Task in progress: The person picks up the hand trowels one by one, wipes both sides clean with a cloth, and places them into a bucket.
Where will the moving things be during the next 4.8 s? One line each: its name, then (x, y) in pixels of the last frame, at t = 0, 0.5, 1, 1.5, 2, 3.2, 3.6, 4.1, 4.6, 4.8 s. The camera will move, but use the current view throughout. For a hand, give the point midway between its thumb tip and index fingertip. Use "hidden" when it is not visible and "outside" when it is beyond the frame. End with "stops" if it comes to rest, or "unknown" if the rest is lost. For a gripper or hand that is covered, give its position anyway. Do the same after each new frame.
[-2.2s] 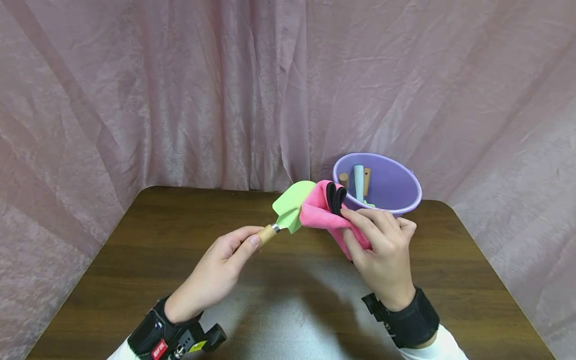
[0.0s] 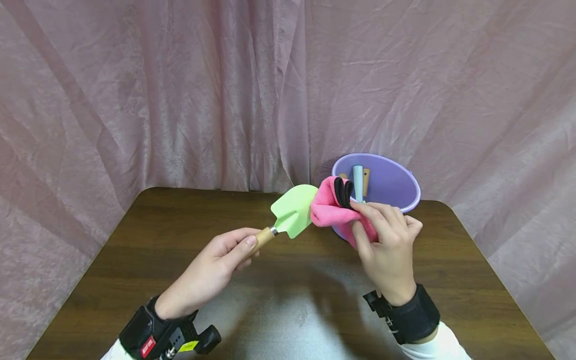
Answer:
green hand trowel with wooden handle: (282, 223) (287, 229) (290, 234) (285, 236) (284, 233) (288, 228) (287, 227) (284, 226) (279, 219) (277, 215)
pink cloth with black trim: (340, 210) (347, 209) (336, 214) (312, 226) (302, 238) (344, 209) (345, 210) (327, 218) (305, 234) (300, 242)
left hand: (260, 240) (267, 246) (271, 248) (271, 247) (271, 247) (269, 243) (268, 243) (266, 240) (261, 236) (259, 234)
right hand: (350, 211) (355, 208) (343, 215) (326, 231) (318, 236) (351, 209) (352, 209) (337, 222) (320, 236) (314, 242)

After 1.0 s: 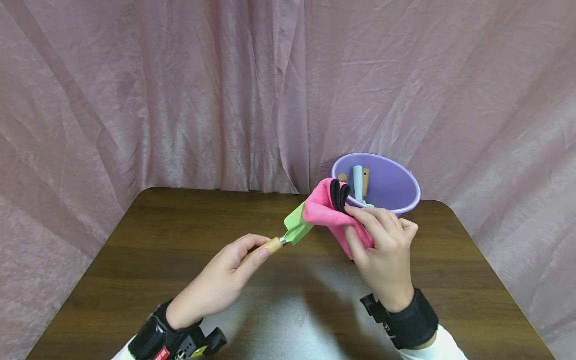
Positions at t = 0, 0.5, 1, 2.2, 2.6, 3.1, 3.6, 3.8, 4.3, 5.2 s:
green hand trowel with wooden handle: (289, 234) (284, 237) (283, 233) (287, 228) (287, 227) (283, 227) (278, 220) (277, 216) (277, 216) (278, 227)
pink cloth with black trim: (335, 214) (311, 227) (301, 238) (343, 210) (345, 210) (326, 219) (304, 235) (299, 243) (310, 243) (330, 245)
left hand: (271, 249) (271, 247) (271, 247) (268, 243) (267, 243) (265, 241) (261, 237) (258, 235) (259, 234) (256, 238)
right hand: (343, 216) (325, 231) (317, 237) (350, 210) (351, 209) (336, 222) (319, 237) (314, 242) (315, 242) (329, 230)

